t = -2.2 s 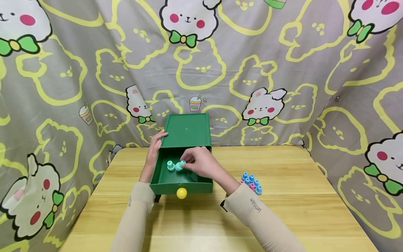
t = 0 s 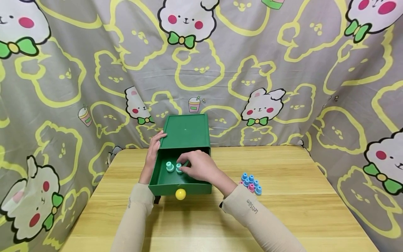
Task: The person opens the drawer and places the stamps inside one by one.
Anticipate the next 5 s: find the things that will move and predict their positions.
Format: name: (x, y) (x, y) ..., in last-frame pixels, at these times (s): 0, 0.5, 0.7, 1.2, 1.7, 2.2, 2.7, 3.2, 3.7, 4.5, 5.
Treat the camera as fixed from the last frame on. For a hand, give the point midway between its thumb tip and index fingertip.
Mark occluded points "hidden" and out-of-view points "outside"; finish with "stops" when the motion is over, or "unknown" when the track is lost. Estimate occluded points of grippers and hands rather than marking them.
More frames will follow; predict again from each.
mint green stamp: hidden hidden hidden (244, 192) (244, 192) (244, 192) (244, 192) (243, 192) (243, 192) (243, 187) (242, 181)
right hand: (177, 168) (179, 161) (180, 160) (210, 160) (233, 171) (241, 181) (243, 188) (242, 191) (241, 192) (243, 187) (244, 181)

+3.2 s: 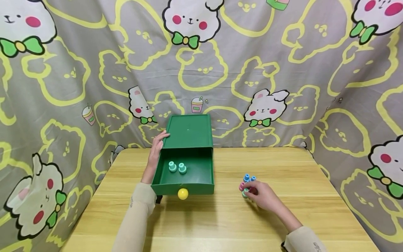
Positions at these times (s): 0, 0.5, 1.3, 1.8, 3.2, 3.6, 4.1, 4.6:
mint green stamp: (246, 193) (245, 193) (245, 188) (245, 182) (227, 164) (212, 162) (205, 162) (201, 162)
right hand: (244, 192) (244, 193) (246, 188) (246, 182) (231, 164) (215, 163) (207, 161) (202, 161)

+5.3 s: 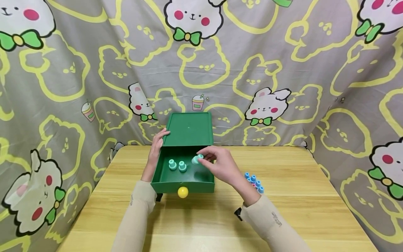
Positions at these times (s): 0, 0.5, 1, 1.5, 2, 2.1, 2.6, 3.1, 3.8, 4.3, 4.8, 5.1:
right hand: (198, 159) (194, 163) (193, 165) (193, 167) (193, 167) (194, 167) (194, 167) (194, 165) (194, 170) (188, 186) (184, 201) (184, 201)

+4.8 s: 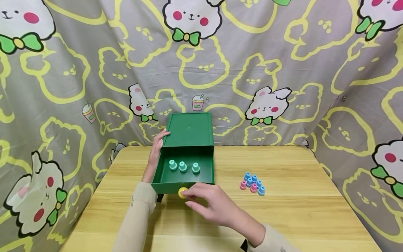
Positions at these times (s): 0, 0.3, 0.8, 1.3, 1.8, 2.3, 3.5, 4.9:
green top drawer with yellow knob: (184, 176) (184, 176) (184, 176) (184, 175) (184, 175) (185, 172) (186, 162) (187, 156)
right hand: (184, 202) (184, 201) (182, 199) (180, 197) (180, 195) (181, 191) (183, 172) (184, 162)

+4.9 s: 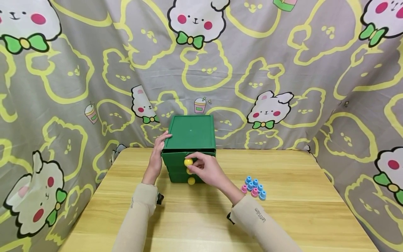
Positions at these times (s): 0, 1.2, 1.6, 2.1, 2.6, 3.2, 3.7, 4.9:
right hand: (186, 164) (186, 162) (186, 161) (187, 161) (187, 161) (189, 162) (190, 163) (195, 173)

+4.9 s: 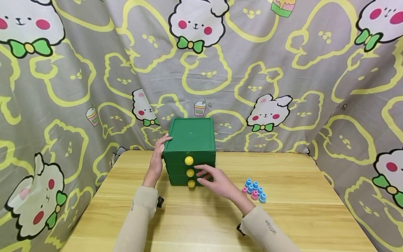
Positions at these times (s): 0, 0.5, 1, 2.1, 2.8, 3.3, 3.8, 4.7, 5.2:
right hand: (196, 175) (192, 176) (189, 176) (188, 175) (188, 177) (188, 179) (188, 182) (188, 185) (188, 187)

